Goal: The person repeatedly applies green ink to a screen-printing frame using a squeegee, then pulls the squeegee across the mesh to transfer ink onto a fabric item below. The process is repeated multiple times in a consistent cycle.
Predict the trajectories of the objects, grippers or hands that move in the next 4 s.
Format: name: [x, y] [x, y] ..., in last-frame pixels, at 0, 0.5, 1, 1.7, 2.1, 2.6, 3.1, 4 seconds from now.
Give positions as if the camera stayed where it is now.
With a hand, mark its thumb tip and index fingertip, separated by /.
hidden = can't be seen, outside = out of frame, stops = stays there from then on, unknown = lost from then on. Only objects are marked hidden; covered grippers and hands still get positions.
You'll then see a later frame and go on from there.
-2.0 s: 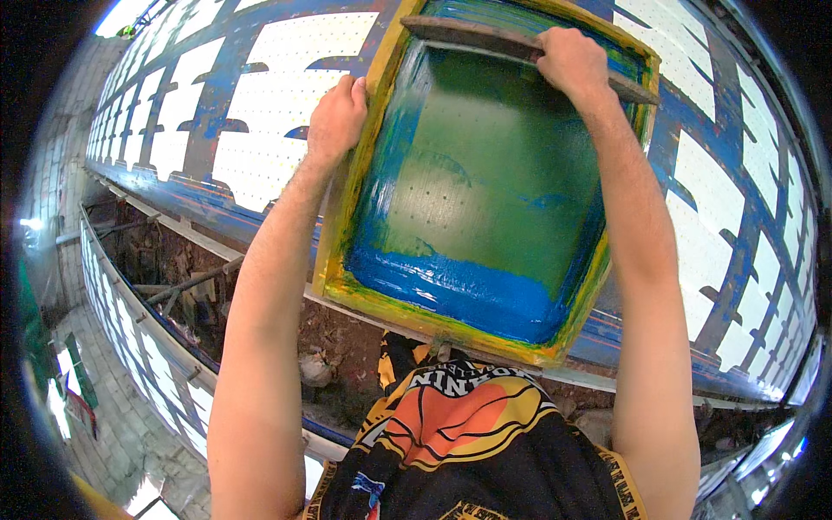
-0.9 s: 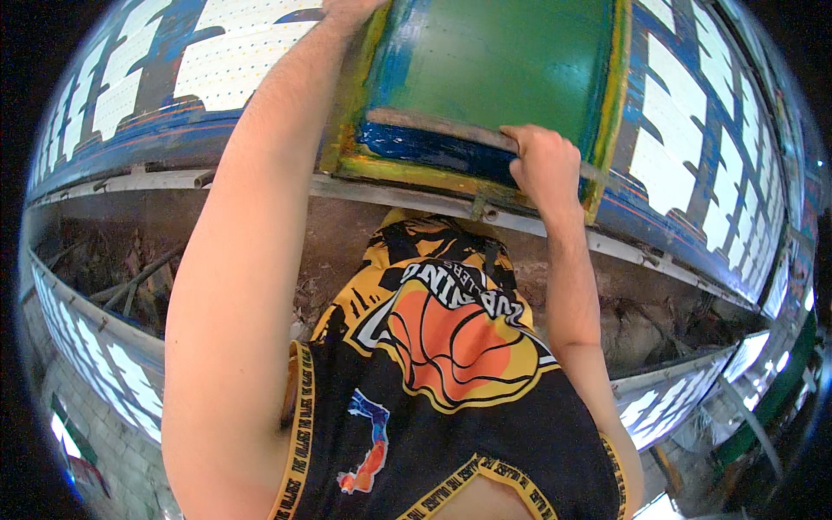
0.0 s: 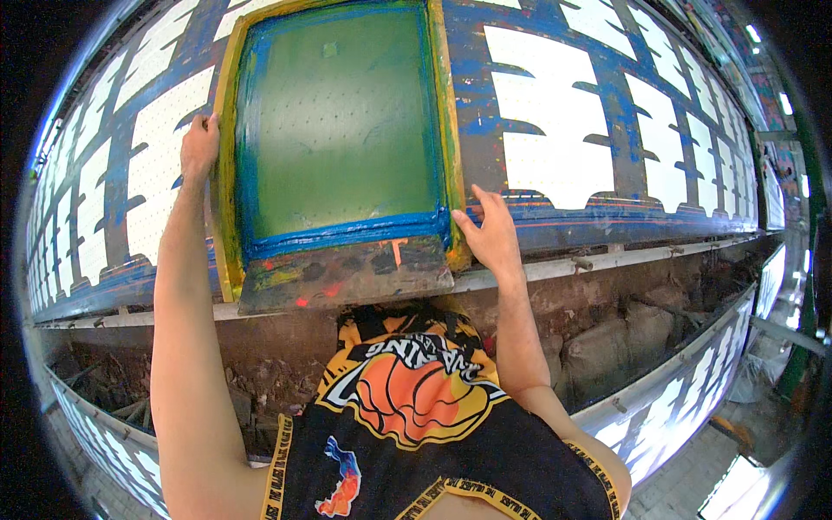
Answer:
yellow screen-printing frame with green mesh: [341, 133] [332, 131] [344, 118] [510, 115] [503, 121] [503, 132] [512, 132] [525, 139]
paint-stained wooden squeegee: [346, 273] [343, 274] [371, 271] [573, 245] [571, 247] [577, 244] [573, 237] [571, 189]
left hand: [213, 114]/[207, 121] [209, 119]/[201, 126] [210, 109]/[204, 115] [441, 70]/[416, 70] [437, 77]/[412, 78] [440, 76]/[412, 79] [448, 73]/[422, 76] [445, 71]/[428, 78]
right hand: [460, 211]/[476, 188] [445, 231]/[455, 193] [484, 219]/[501, 179] [624, 220]/[628, 193] [618, 220]/[623, 195] [598, 269]/[593, 244] [585, 243]/[577, 225] [583, 197]/[576, 178]

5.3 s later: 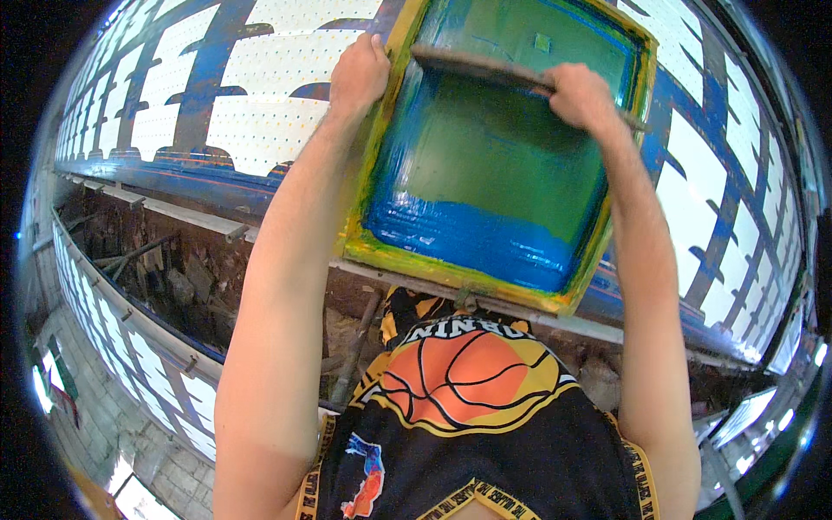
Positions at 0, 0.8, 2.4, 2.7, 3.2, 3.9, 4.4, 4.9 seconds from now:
yellow screen-printing frame with green mesh: [501, 143] [507, 128] [524, 125] [524, 125] [524, 125] [528, 119] [626, 162] [680, 214]
paint-stained wooden squeegee: [526, 81] [475, 256] [475, 273] [475, 273] [475, 273] [475, 278] [594, 306] [649, 327]
right hand: [548, 92]/[548, 85] [500, 277]/[493, 249] [598, 287]/[605, 270] [600, 283]/[606, 267] [591, 274]/[599, 257] [580, 265]/[602, 243] [659, 284]/[669, 270] [683, 304]/[693, 288]

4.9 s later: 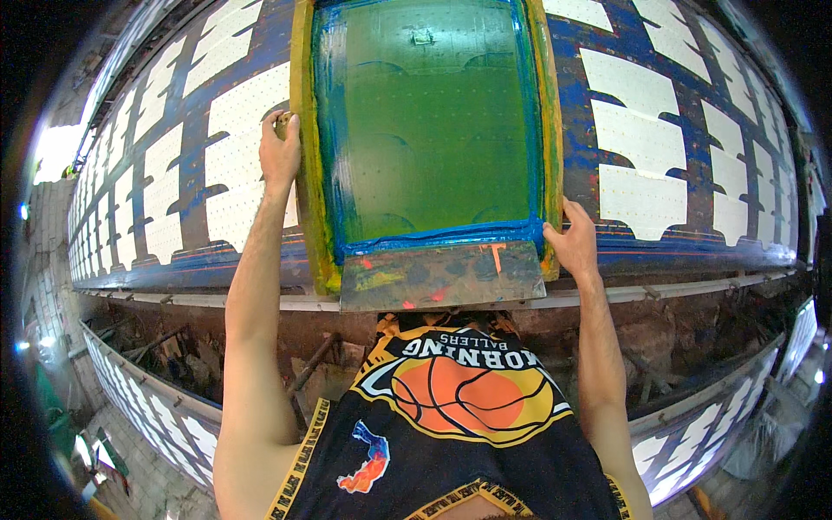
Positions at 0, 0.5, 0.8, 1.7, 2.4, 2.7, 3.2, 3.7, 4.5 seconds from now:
yellow screen-printing frame with green mesh: [429, 123] [443, 131] [439, 140] [446, 158] [434, 158] [430, 148] [433, 152] [444, 173] [437, 140]
paint-stained wooden squeegee: [442, 276] [452, 282] [445, 281] [436, 259] [431, 138] [429, 36] [436, 11] [435, 171] [444, 270]
left hand: [295, 117]/[279, 112] [308, 122]/[291, 116] [313, 114]/[298, 117] [322, 107]/[318, 111] [312, 111]/[317, 116] [309, 116]/[312, 122] [308, 119]/[307, 124] [306, 112]/[310, 117] [330, 114]/[314, 113]
right hand: [548, 224]/[555, 196] [548, 233]/[559, 205] [491, 293]/[494, 251] [485, 266]/[459, 245] [463, 142]/[446, 125] [452, 39]/[446, 31] outside [469, 167]/[453, 157] [472, 278]/[453, 260]

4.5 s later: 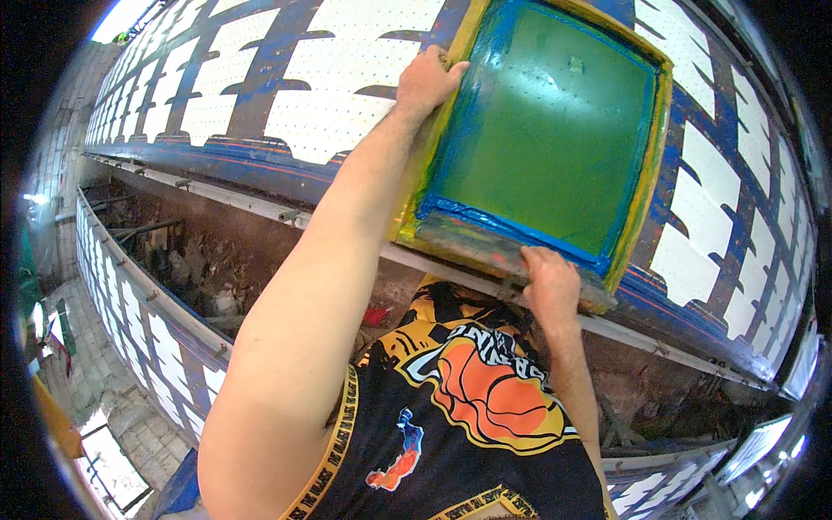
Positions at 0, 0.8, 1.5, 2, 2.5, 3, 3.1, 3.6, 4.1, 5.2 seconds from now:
yellow screen-printing frame with green mesh: [543, 136] [558, 134] [592, 141] [686, 212] [694, 227] [676, 231] [679, 231] [683, 238] [686, 242] [686, 233]
paint-stained wooden squeegee: [514, 257] [512, 271] [552, 282] [658, 323] [663, 332] [670, 334] [667, 334] [671, 323] [667, 313] [708, 119]
left hand: [461, 64]/[440, 56] [448, 65]/[423, 57] [455, 52]/[432, 40] [623, 126]/[602, 108] [645, 153]/[628, 137] [650, 152]/[630, 139] [652, 153]/[633, 141] [654, 151]/[639, 147] [658, 154]/[645, 150] [649, 157]/[638, 152]
right hand: [538, 274]/[527, 251] [601, 263]/[619, 243] [639, 271]/[656, 250] [700, 306]/[708, 289] [696, 317]/[707, 301] [672, 354]/[680, 333] [663, 355]/[668, 334] [681, 337]/[680, 317] [673, 328]/[678, 305] [716, 131]/[713, 123]

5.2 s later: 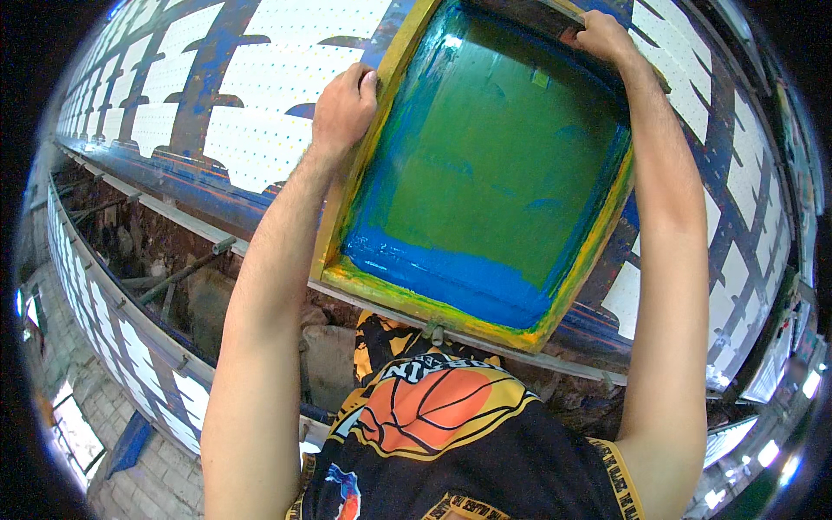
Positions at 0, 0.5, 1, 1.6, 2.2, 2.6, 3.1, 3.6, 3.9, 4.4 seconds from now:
yellow screen-printing frame with green mesh: [487, 169] [483, 185] [486, 181] [493, 165] [504, 164] [509, 166] [626, 228] [666, 264] [662, 265] [643, 265]
paint-stained wooden squeegee: [569, 26] [500, 168] [451, 278] [435, 307] [434, 309] [436, 316] [566, 350] [611, 366] stops
left hand: [372, 74]/[369, 74] [379, 64]/[371, 66] [396, 66]/[381, 62] [389, 71]/[371, 58] [375, 71]/[359, 64] [364, 70]/[349, 62] [526, 101]/[505, 77] [616, 188]/[602, 167] [612, 189]/[598, 168] [625, 188]/[606, 169]
right hand: [581, 39]/[580, 31] [527, 181]/[519, 167] [469, 296]/[462, 272] [442, 334]/[446, 305] [543, 297]/[564, 279] [550, 308]/[569, 292] [639, 328]/[650, 315] [660, 344]/[668, 333] [657, 343]/[665, 334] [623, 382]/[633, 364]

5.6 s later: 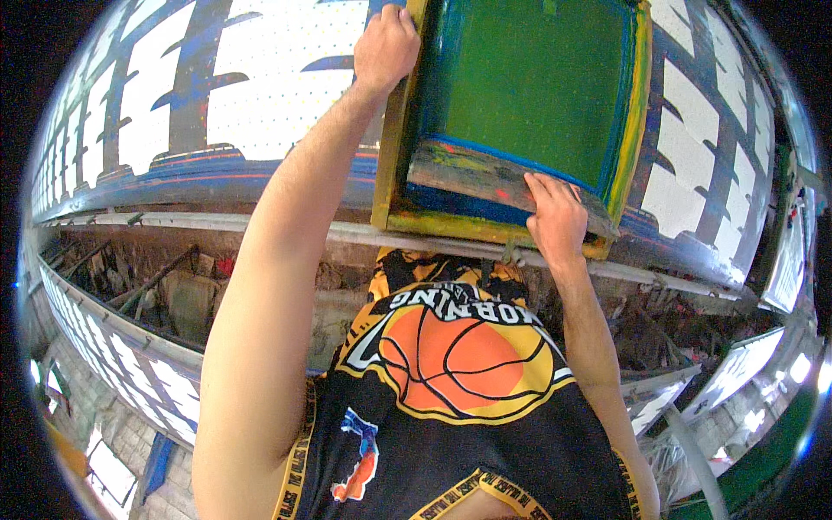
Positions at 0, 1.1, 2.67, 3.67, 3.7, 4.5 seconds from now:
yellow screen-printing frame with green mesh: [523, 97] [515, 91] [509, 81] [540, 85] [546, 86] [680, 166]
paint-stained wooden squeegee: [512, 186] outside [510, 236] [491, 244] [496, 244] [651, 264]
left hand: [408, 11]/[397, 15] [386, 19]/[378, 25] [393, 19]/[368, 17] [368, 23]/[350, 20] [372, 20]/[354, 18] [625, 89]/[606, 76]
right hand: [537, 207]/[529, 174] outside [525, 257]/[524, 225] [609, 222]/[630, 187] [614, 223]/[634, 188] [691, 244]/[702, 223]

